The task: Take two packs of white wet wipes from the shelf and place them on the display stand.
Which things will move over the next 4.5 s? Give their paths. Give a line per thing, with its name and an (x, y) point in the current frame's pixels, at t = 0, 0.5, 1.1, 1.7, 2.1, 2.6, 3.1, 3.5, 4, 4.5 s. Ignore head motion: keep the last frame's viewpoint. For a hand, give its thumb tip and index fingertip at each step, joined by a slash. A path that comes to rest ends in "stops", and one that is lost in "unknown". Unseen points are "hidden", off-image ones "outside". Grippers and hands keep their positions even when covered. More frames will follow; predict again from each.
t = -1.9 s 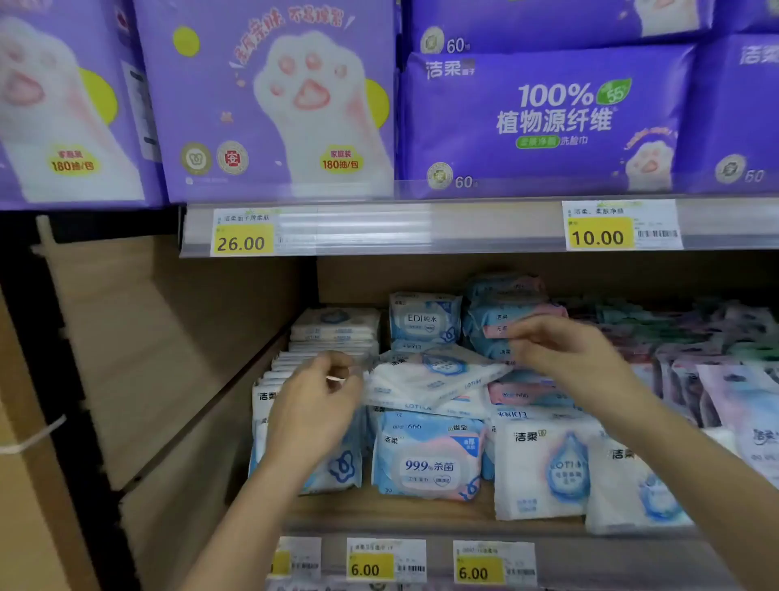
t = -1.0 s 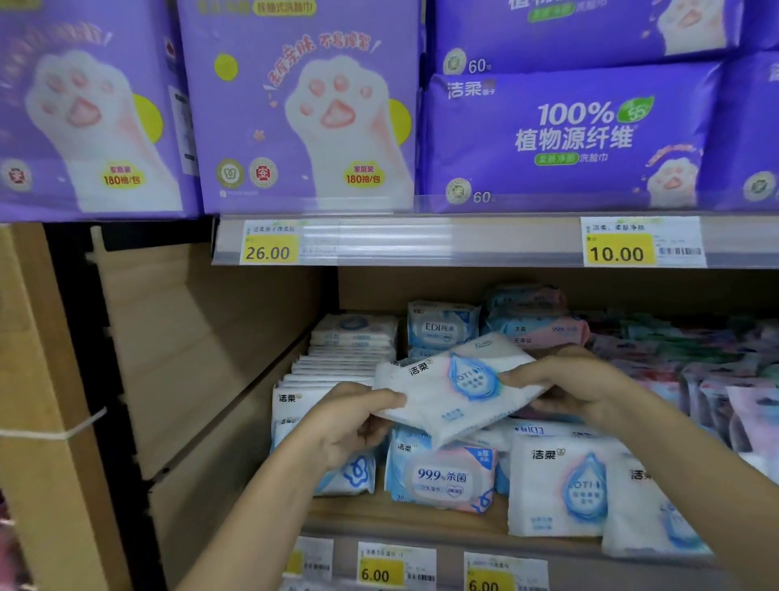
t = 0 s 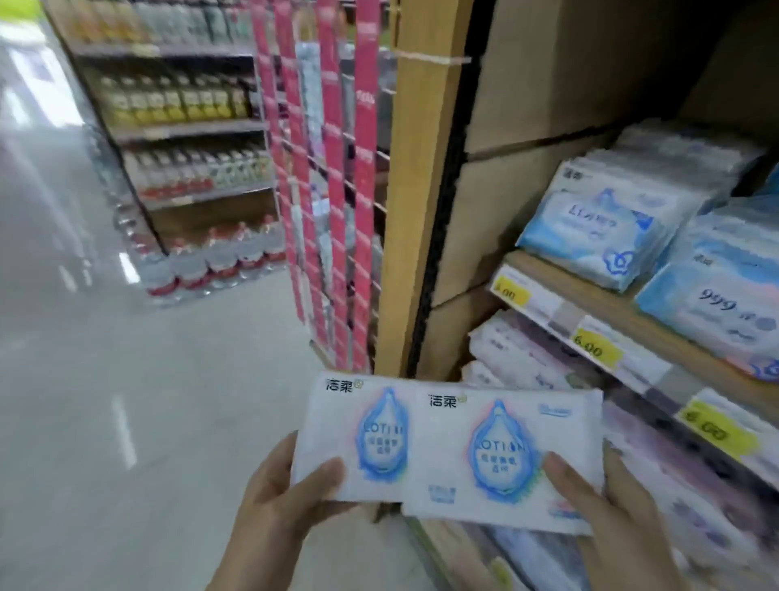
white Lotion wet wipes pack: (502, 456) outside outside hidden hidden hidden hidden hidden hidden hidden
white Lotion wet wipes pack: (369, 439) outside hidden hidden hidden hidden hidden hidden hidden hidden
left hand: (339, 512)/(339, 447) outside unknown
right hand: (525, 472)/(524, 440) outside/(48, 588) outside unknown

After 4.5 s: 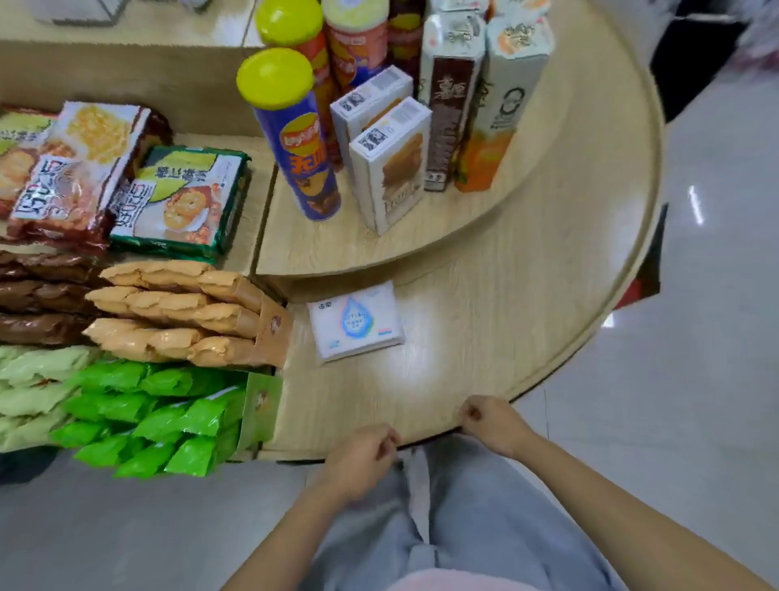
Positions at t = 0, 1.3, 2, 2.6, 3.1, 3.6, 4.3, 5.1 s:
left hand: (390, 446)/(400, 442) outside outside unknown
right hand: (462, 415)/(464, 427) outside outside unknown

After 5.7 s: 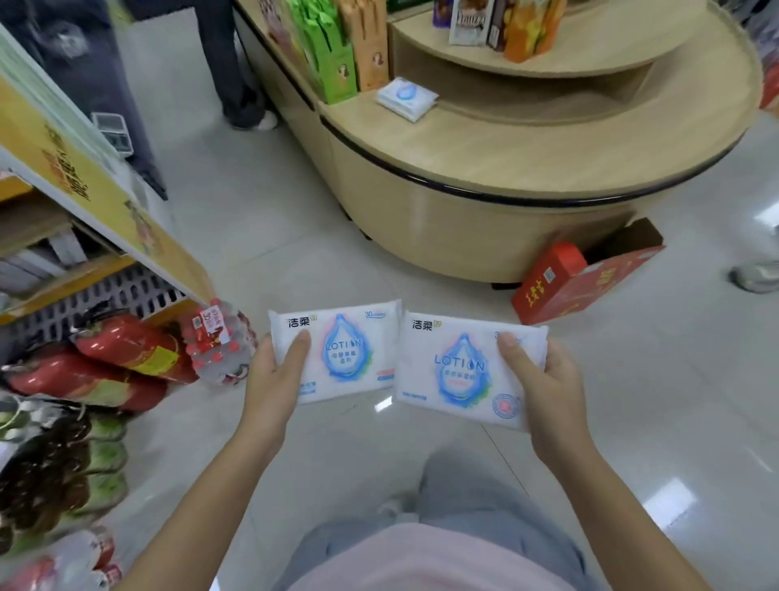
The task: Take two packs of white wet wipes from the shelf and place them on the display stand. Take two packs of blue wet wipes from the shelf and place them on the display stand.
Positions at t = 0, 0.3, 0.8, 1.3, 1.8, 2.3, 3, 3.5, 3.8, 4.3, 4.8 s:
white Lotion wet wipes pack: (340, 351) (345, 228) (347, 124) (361, 50) (396, 62) hidden hidden hidden hidden hidden hidden
white Lotion wipes pack with pink seal: (467, 369) (447, 224) (410, 119) (392, 73) (404, 77) (406, 94) (404, 84) (404, 84) (404, 84) hidden hidden
left hand: (304, 324)/(310, 318) (317, 216)/(324, 217) (332, 109)/(337, 116) (367, 42)/(375, 58) (397, 60)/(395, 65) (401, 79)/(397, 87) (383, 59)/(384, 66) (354, 131)/(348, 135) (398, 169)/(395, 170) (445, 270)/(439, 264) (613, 480)/(607, 473)
right hand: (501, 327)/(500, 338) (469, 194)/(467, 202) (423, 84)/(422, 96) (409, 48)/(412, 68) (417, 63)/(430, 74) (417, 77)/(427, 90) (437, 96)/(431, 107) (381, 169)/(373, 161) (334, 240)/(329, 236) (377, 372)/(375, 369) (418, 571)/(423, 565)

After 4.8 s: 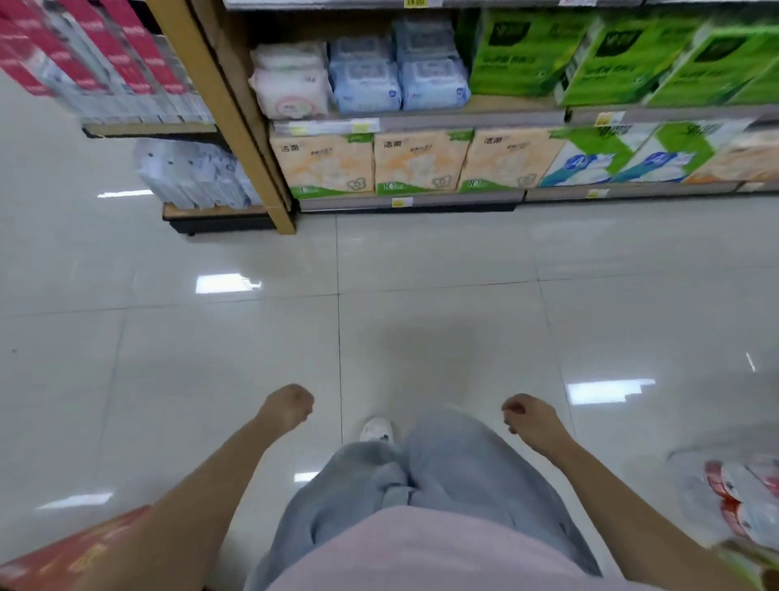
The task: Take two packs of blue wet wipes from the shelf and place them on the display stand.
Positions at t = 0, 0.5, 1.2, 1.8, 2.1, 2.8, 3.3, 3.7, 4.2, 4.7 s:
blue and pink 99.9% wipes pack: hidden hidden outside outside outside outside outside outside (289, 146) (379, 543)
blue EDI wet wipes pack: hidden hidden outside outside outside outside outside outside (281, 50) (233, 422)
left hand: (311, 388)/(314, 397) (341, 223)/(346, 228) (302, 7)/(310, 5) outside outside outside outside outside (292, 124)/(267, 180) (369, 542)/(369, 589)
right hand: (511, 411)/(503, 410) (496, 239)/(492, 245) (395, 2)/outside outside outside outside outside outside (276, 44)/(259, 50) (225, 425)/(200, 429)

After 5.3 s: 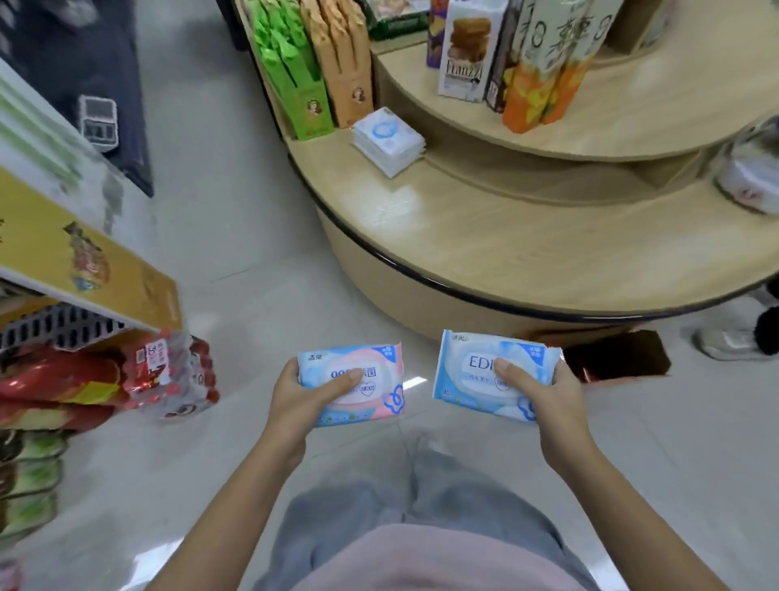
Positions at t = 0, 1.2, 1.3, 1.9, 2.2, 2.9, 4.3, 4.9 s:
blue and pink 99.9% wipes pack: (352, 383) (326, 142) (331, 144) (337, 151) (337, 150) (338, 143) hidden hidden
blue EDI wet wipes pack: (497, 375) (380, 162) (381, 164) (373, 171) (372, 175) (372, 182) hidden hidden
left hand: (361, 380)/(337, 358) (333, 150)/(331, 143) (338, 151)/(336, 145) (342, 156)/(341, 148) (334, 146)/(336, 138) (353, 271)/(356, 278) outside unknown
right hand: (495, 367)/(507, 354) (382, 167)/(398, 176) (382, 169)/(397, 179) (381, 183)/(394, 193) (389, 193)/(398, 205) (272, 368)/(271, 362) outside unknown

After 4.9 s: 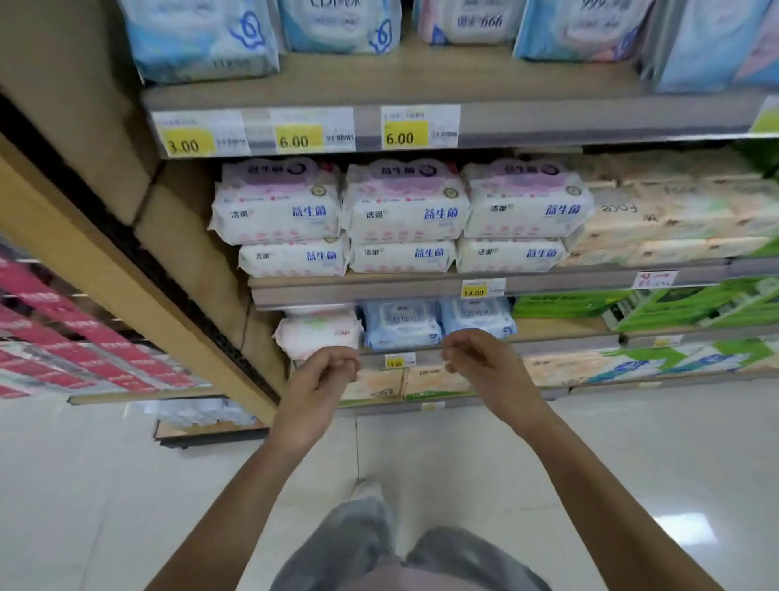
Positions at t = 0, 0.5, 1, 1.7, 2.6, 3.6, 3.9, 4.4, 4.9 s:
blue EDI wet wipes pack: (201, 30) (201, 30) (204, 25) (239, 38) (352, 7) (260, 172) (291, 390) outside hidden
blue and pink 99.9% wipes pack: (584, 18) (584, 18) (584, 18) (584, 18) (579, 13) (437, 77) (369, 267) outside hidden
left hand: (345, 354)/(359, 347) (296, 100)/(301, 72) outside (279, 22)/outside outside (282, 162)/(216, 128) (312, 399)/(246, 368) outside unknown
right hand: (448, 344)/(441, 341) (456, 138)/(443, 126) (461, 72)/(450, 56) (538, 23)/outside (559, 54)/outside (417, 98)/(448, 45) (365, 300)/(372, 237) outside unknown

